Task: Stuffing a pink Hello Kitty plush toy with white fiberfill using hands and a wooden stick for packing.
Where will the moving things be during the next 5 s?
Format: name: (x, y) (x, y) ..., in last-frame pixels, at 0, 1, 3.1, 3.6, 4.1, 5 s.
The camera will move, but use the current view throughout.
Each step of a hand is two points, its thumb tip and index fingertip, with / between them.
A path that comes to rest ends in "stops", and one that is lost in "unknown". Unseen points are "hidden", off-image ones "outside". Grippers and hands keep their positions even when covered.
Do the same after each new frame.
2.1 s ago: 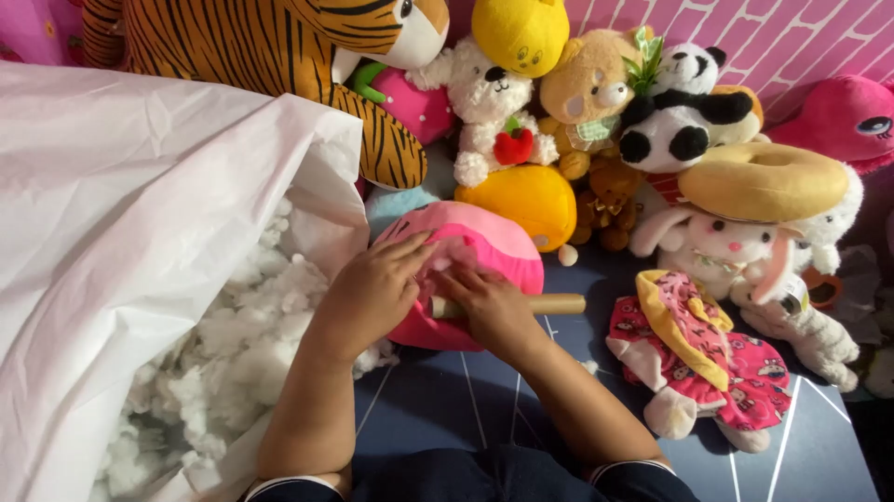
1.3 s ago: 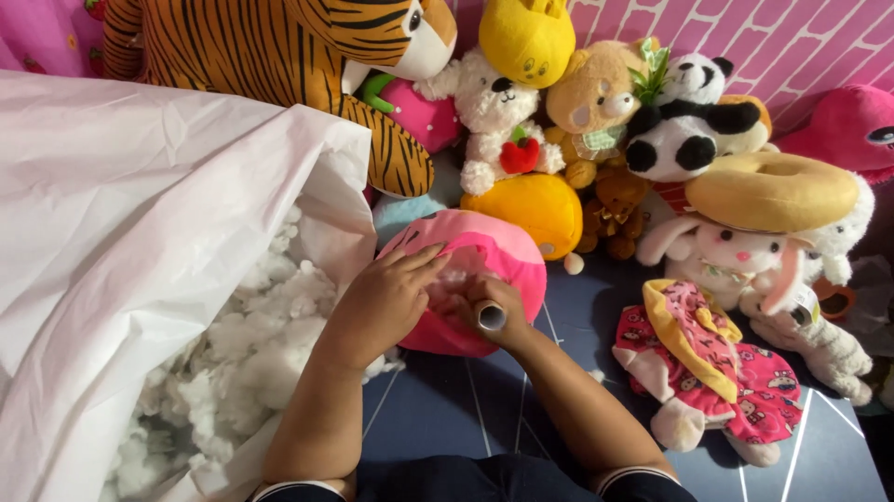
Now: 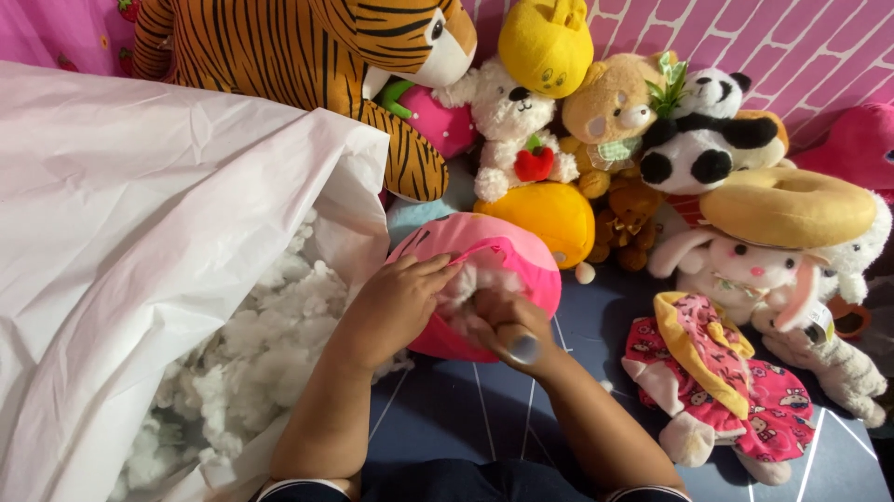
brown tube stick: (511, 335) (489, 318) (735, 405) (608, 355) (541, 295) (547, 303)
handful of white fiberfill: hidden hidden (471, 282) (455, 266) (460, 271) (481, 270)
left hand: (438, 293)/(463, 266) (432, 288)/(464, 263) (484, 329)/(489, 326) (455, 323)/(507, 265) (429, 291)/(406, 251) (464, 304)/(457, 286)
right hand: (467, 325)/(490, 331) (455, 316)/(475, 312) (791, 435)/(778, 433) (644, 385)/(652, 367) (513, 275)/(525, 289) (560, 296)/(560, 303)

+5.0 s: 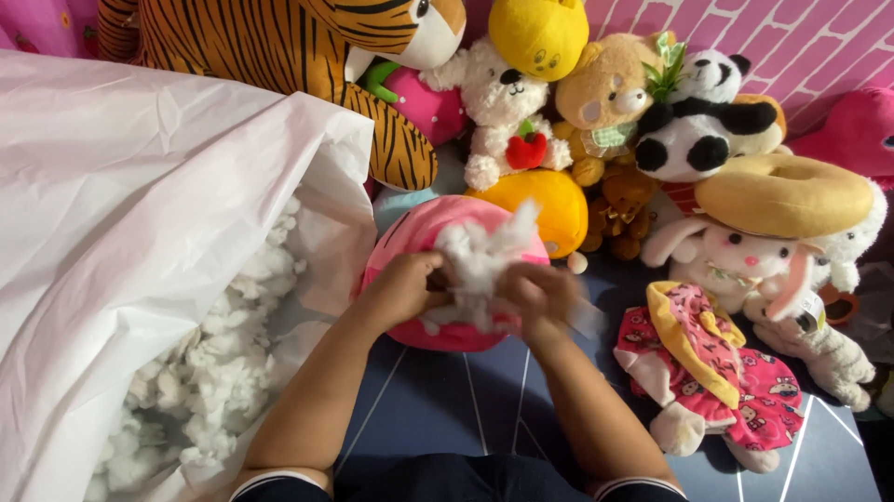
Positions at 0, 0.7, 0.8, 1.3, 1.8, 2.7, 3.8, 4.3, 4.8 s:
brown tube stick: (542, 300) (531, 298) (531, 298) (538, 299) (517, 291) (506, 315) (542, 305) (510, 301) (559, 327)
handful of white fiberfill: (475, 265) (466, 267) (466, 267) (478, 255) (475, 260) (456, 291) stops
left hand: (457, 300)/(450, 281) (413, 258)/(408, 227) (407, 256)/(405, 238) (446, 291)/(446, 247) (445, 292)/(441, 236) (420, 285)/(441, 242) (419, 288)/(438, 241) (414, 282)/(445, 241) (413, 279)/(443, 241)
right hand: (556, 293)/(556, 299) (496, 275)/(512, 285) (497, 274)/(511, 285) (522, 289)/(537, 295) (485, 281)/(490, 291) (463, 298)/(479, 296) (497, 291)/(505, 292) (469, 283)/(485, 287) (552, 339)/(564, 332)

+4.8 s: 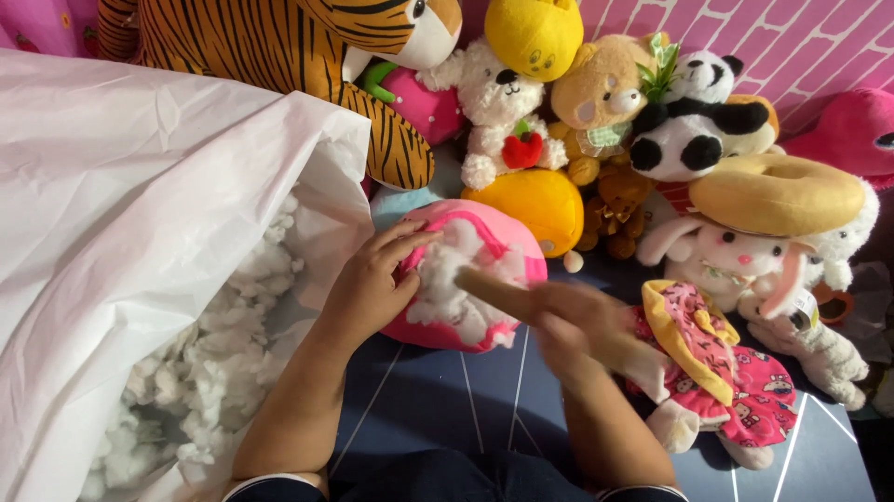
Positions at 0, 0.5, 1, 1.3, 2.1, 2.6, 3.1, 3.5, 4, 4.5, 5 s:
pink Hello Kitty plush: (461, 275) (462, 274) (453, 278) (458, 277) (457, 273) (458, 273) (450, 269) stops
brown tube stick: (556, 321) (704, 376) (523, 295) (610, 367) (658, 379) (496, 316) (640, 365) (553, 309) (621, 317) (513, 284) (485, 302)
left hand: (411, 274)/(441, 236) (408, 271)/(442, 237) (404, 277)/(440, 240) (397, 275)/(434, 236) (427, 331)/(433, 239) (435, 320)/(448, 234) (420, 320)/(425, 298) (435, 303)/(437, 294) (442, 344)/(434, 333) (430, 337)/(419, 331) (422, 326)/(422, 323)
right hand: (549, 332)/(561, 326) (689, 401)/(743, 404) (491, 287)/(502, 296) (652, 399)/(642, 387) (725, 427)/(681, 360) (480, 315)/(492, 307) (624, 363)/(627, 358) (534, 317)/(540, 308) (599, 309)/(605, 305) (487, 273)/(494, 283) (463, 303)/(476, 310)

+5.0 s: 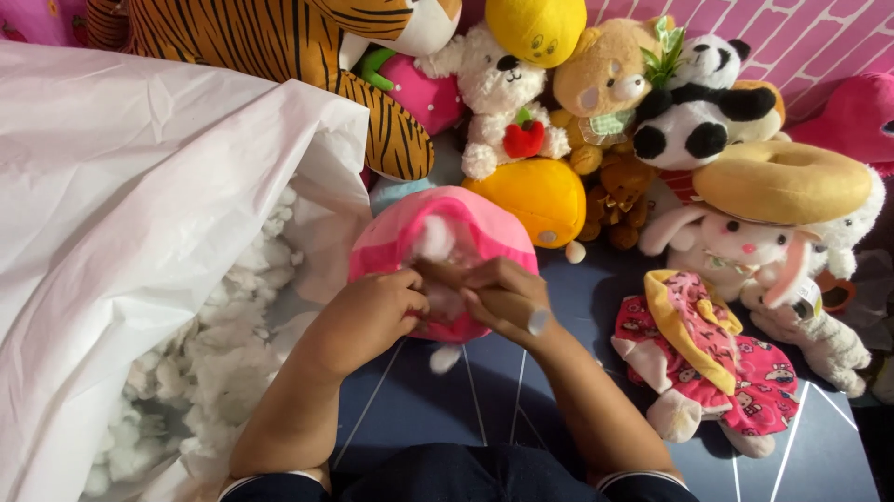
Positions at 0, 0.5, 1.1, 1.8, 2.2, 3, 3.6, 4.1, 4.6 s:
pink Hello Kitty plush: (444, 261) (445, 262) (451, 265) (455, 270) stops
brown tube stick: (486, 294) (549, 326) (559, 296) (567, 332) (576, 331) (489, 324) (531, 411) (471, 398) (531, 345)
left hand: (422, 319)/(422, 316) (424, 324)/(409, 313) (423, 272)/(406, 203) (416, 246)/(427, 223) (413, 246)/(418, 223) (413, 262)/(419, 269) (405, 261)/(420, 242) (407, 259)/(420, 257) (405, 262)/(412, 265)
right hand: (463, 295)/(477, 303) (526, 325)/(540, 319) (548, 311)/(560, 297) (537, 316)/(544, 315) (550, 317)/(551, 320) (466, 319)/(481, 318) (502, 431)/(462, 406) (441, 415)/(423, 404) (512, 335)/(499, 295)

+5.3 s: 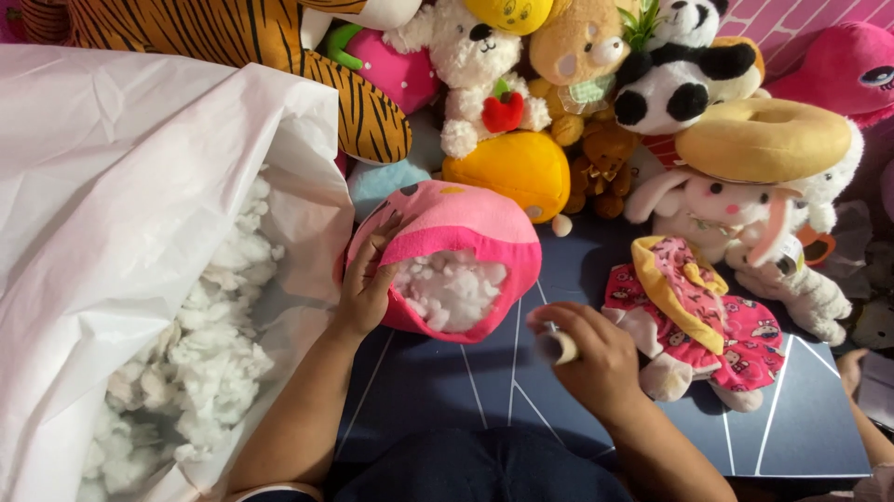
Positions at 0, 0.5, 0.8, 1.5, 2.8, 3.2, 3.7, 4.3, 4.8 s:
pink Hello Kitty plush: (444, 259) (444, 273) (445, 283) (489, 295) (478, 286) stops
brown tube stick: (573, 339) (537, 286) (526, 308) (592, 385) (487, 221) (480, 263) (491, 227) (525, 208) (493, 272)
left hand: (399, 255)/(406, 255) (433, 309)/(424, 296) (504, 379)/(478, 307) (464, 338)/(488, 343) (470, 358)/(493, 339) (472, 349)/(494, 347) (455, 358)/(501, 344) (455, 360)/(501, 353) (483, 376)/(502, 368)
right hand: (539, 328)/(531, 315) (500, 305)/(511, 270) (511, 316)/(511, 295) (536, 398)/(529, 369) (456, 213)/(470, 208) (462, 262)/(468, 242) (460, 227)/(471, 212) (494, 195)/(504, 183) (415, 277)/(419, 261)

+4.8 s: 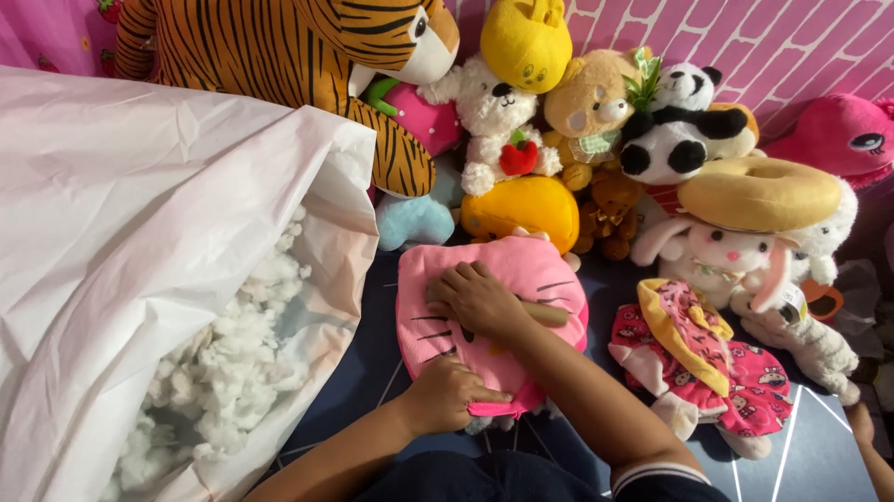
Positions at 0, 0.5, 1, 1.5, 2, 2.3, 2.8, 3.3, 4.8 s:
pink Hello Kitty plush: (489, 321) (487, 320) (493, 326) (478, 342) (484, 342) (480, 334) (482, 340) (482, 348) (480, 347)
brown tube stick: (506, 307) (507, 261) (525, 272) (542, 276) (526, 287) (512, 291) (588, 280) (506, 307) (471, 257)
left hand: (493, 408)/(512, 400) (479, 393)/(502, 397) (471, 409)/(507, 407) (468, 432)/(492, 422) (481, 294)/(461, 250) (479, 320)/(461, 277) (490, 328)/(486, 297) (502, 396)/(511, 386) (507, 393)/(512, 389)
right hand: (432, 306)/(437, 292) (442, 244)/(445, 238) (495, 261)/(507, 256) (516, 270)/(525, 252) (502, 293)/(513, 257) (487, 295)/(494, 267) (566, 279)/(580, 254) (464, 323)/(444, 307) (422, 260)/(411, 246)

